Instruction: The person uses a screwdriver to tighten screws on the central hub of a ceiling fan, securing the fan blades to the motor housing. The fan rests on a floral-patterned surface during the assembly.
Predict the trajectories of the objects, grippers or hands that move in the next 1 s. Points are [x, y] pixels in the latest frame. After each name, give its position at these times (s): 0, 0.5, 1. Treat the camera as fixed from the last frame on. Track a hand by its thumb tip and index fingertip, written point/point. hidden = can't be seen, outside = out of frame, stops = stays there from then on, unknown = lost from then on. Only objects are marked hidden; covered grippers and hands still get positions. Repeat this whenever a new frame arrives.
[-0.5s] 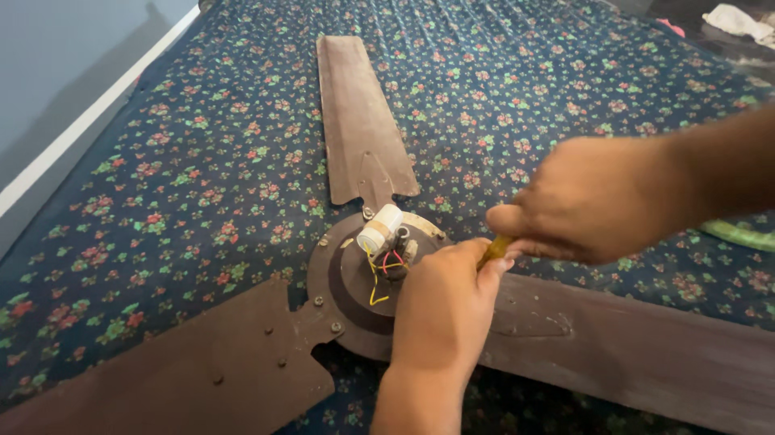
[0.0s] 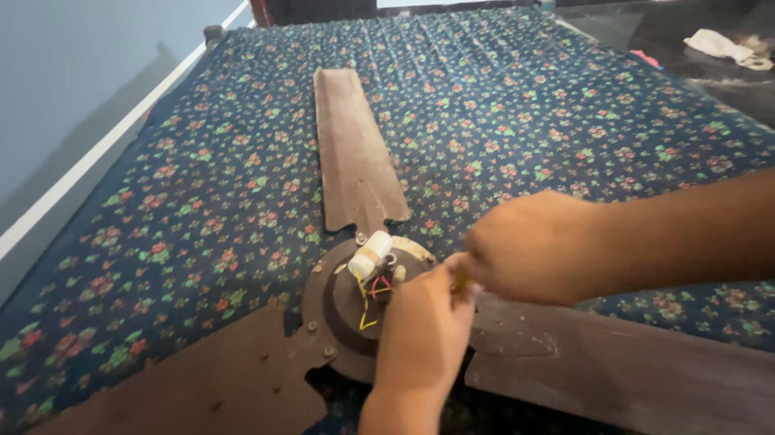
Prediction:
right hand: [458, 273]/[506, 275] [484, 284]/[483, 261] [491, 278]/[501, 259]

